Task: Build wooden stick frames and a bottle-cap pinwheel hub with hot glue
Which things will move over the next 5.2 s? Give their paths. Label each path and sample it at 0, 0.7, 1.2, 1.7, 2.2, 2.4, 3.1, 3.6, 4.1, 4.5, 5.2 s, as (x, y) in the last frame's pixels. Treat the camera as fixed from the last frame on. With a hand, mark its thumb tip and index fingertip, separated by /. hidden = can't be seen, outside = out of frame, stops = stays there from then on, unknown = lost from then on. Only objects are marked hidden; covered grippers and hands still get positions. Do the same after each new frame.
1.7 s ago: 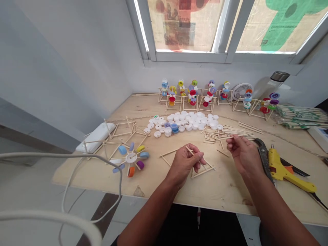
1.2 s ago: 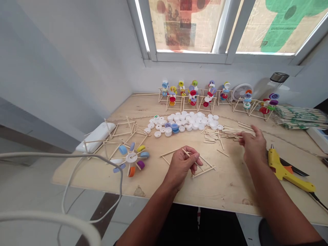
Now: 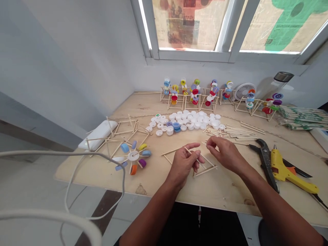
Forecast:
long wooden stick: (195, 158) (193, 161) (189, 163) (187, 164) (185, 165) (186, 166) (176, 203) (183, 165) (183, 164) (182, 163) (155, 203)
short wooden stick: (207, 143) (201, 156) (199, 158) (197, 160) (197, 158) (197, 157) (199, 155) (196, 158) (196, 158) (194, 159) (213, 138)
left hand: (204, 151)/(201, 147) (205, 156)/(203, 157) (201, 157)/(202, 161) (196, 158)/(200, 161) (192, 160)/(195, 163) (194, 160)/(198, 159) (193, 201)/(193, 210) (195, 159)/(195, 159) (194, 156)/(196, 160) (193, 156)/(194, 159) (169, 196)/(167, 204)
right hand: (210, 146)/(209, 149) (206, 159)/(204, 162) (206, 160)/(203, 164) (202, 163)/(200, 166) (198, 163)/(198, 163) (199, 160)/(198, 161) (202, 159)/(201, 160) (202, 163)/(198, 162) (200, 164)/(195, 165) (197, 165)/(190, 167) (218, 140)/(215, 142)

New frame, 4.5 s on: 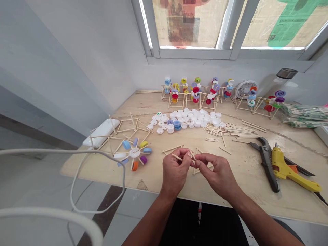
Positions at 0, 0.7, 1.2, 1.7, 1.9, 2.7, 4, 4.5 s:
long wooden stick: (181, 160) (155, 198) (164, 193) (171, 181) (188, 162) (189, 160) (187, 161) (189, 165)
short wooden stick: (193, 156) (213, 135) hidden hidden hidden hidden hidden hidden
short wooden stick: hidden hidden hidden (210, 137) (201, 148) (200, 158) stops
left hand: (191, 152)/(193, 156) (169, 192)/(166, 199) (179, 187)/(178, 194) (187, 174)/(187, 178) (200, 156)/(198, 152) (198, 154)/(200, 158) (196, 155)/(195, 144) (197, 158)/(200, 148)
right hand: (196, 162)/(189, 164) (218, 137)/(215, 140) (213, 138)/(214, 141) (213, 140)/(212, 142) (206, 149)/(206, 153) (202, 157)/(202, 163) (200, 157)/(198, 162) (202, 160)/(200, 165)

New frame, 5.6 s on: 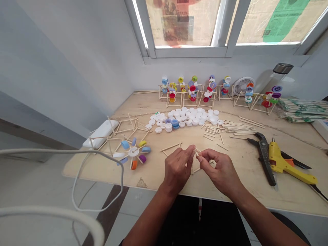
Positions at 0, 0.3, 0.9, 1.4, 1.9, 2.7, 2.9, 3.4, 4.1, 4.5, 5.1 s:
long wooden stick: (186, 165) (186, 165) (179, 161) (184, 162) (187, 163) (187, 161) (187, 161) (187, 159) (191, 166) (192, 167) (189, 162)
short wooden stick: (197, 154) (198, 155) (198, 153) (196, 155) (197, 157) (200, 156) (200, 155) (210, 149) (205, 163) (204, 164) (204, 166)
left hand: (192, 155)/(196, 146) (193, 155)/(196, 147) (190, 152)/(191, 149) (194, 154)/(197, 155) (194, 157)/(196, 159) (196, 155)/(196, 159) (193, 152)/(194, 157) (198, 154)/(199, 157) (206, 162)/(204, 165) (203, 163)/(202, 169) (194, 158)/(196, 162)
right hand: (199, 158)/(199, 165) (199, 158)/(198, 165) (200, 157)/(199, 162) (199, 158)/(196, 161) (199, 160)/(198, 165) (203, 158)/(200, 163) (203, 160)/(200, 164) (213, 152)/(210, 156) (211, 166)/(206, 168) (209, 168)/(206, 172) (209, 169)/(206, 173)

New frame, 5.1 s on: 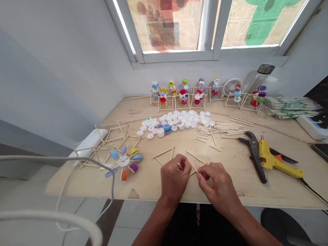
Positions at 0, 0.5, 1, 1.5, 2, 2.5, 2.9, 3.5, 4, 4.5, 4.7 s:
long wooden stick: (181, 168) (180, 183) (184, 200) (192, 214) (187, 191) (194, 186) (201, 182) (216, 174) (215, 177) stops
short wooden stick: (196, 170) (206, 137) hidden hidden hidden hidden hidden hidden hidden hidden hidden
wooden stick triangle: (166, 157) (166, 157) (166, 157) (166, 157) (166, 157) (166, 157) (166, 157) (166, 157) (166, 159) (167, 167) (168, 167)
left hand: (186, 162)/(188, 167) (192, 176)/(194, 174) (197, 188)/(199, 193) (211, 212)/(205, 224) (199, 184)/(199, 185) (198, 181)/(197, 183) (196, 185)/(198, 182) (187, 178)/(188, 176) (167, 171)/(168, 169) (168, 183)/(171, 177) (168, 183)/(173, 179)
right hand: (201, 173)/(198, 177) (210, 140)/(209, 142) (209, 136)/(209, 139) (206, 168)/(201, 168) (203, 201)/(193, 203) (208, 194)/(203, 199) (213, 183)/(206, 179) (219, 168)/(218, 172) (215, 167)/(215, 171) (214, 168)/(216, 174) (212, 168)/(214, 174)

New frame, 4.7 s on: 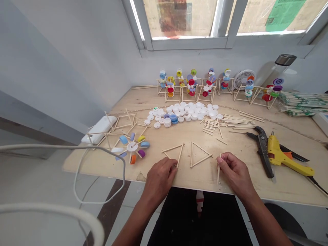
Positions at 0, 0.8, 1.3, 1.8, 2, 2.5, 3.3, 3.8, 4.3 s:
long wooden stick: (219, 169) (205, 169) (207, 168) (207, 170) (207, 167) (197, 157) (182, 152) (182, 153) (185, 154)
long wooden stick: (220, 130) (220, 130) (220, 130) (220, 130) (220, 130) (220, 130) (221, 132) (222, 142) (224, 141)
left hand: (173, 169)/(178, 167) (205, 177)/(207, 175) (206, 176)/(207, 185) (204, 177)/(206, 183) (205, 176)/(205, 182) (197, 164)/(196, 170) (180, 158)/(181, 160) (180, 158)/(180, 160) (183, 161)/(185, 161)
right hand: (217, 158)/(219, 165) (206, 156)/(209, 162) (212, 163)/(210, 170) (211, 164)/(210, 171) (211, 163)/(210, 169) (222, 149)/(220, 154) (225, 135)/(225, 138) (225, 143)/(225, 146) (228, 144)/(226, 145)

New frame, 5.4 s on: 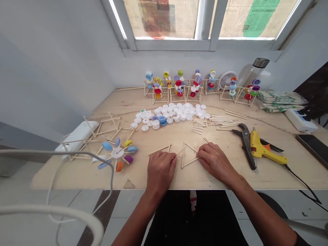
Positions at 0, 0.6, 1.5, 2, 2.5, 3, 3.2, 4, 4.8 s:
long wooden stick: (178, 154) (183, 155) (192, 160) (191, 157) (190, 157) (190, 159) (194, 163) (189, 172) (189, 170)
long wooden stick: (225, 130) (225, 130) (225, 130) (225, 130) (225, 129) (204, 144) (195, 165) (189, 174) (189, 171)
short wooden stick: (208, 141) (208, 141) (208, 141) (208, 141) (208, 141) (208, 141) (208, 141) (206, 142) (200, 130)
long wooden stick: hidden hidden (196, 159) (192, 158) (190, 158) (190, 159) (193, 164) (187, 174) (186, 171)
left hand: (175, 158)/(176, 159) (178, 158)/(179, 161) (188, 164)/(192, 164) (189, 161)/(191, 161) (187, 162)/(189, 160) (191, 162)/(193, 161) (195, 164)/(198, 165) (191, 171)/(191, 178) (190, 167)/(190, 174)
right hand: (200, 157)/(198, 160) (204, 157)/(201, 160) (203, 154)/(202, 159) (217, 149)/(214, 150) (224, 127)/(223, 131) (205, 145)/(204, 148) (195, 158)/(194, 159) (209, 141)/(208, 143) (201, 131)/(200, 132)

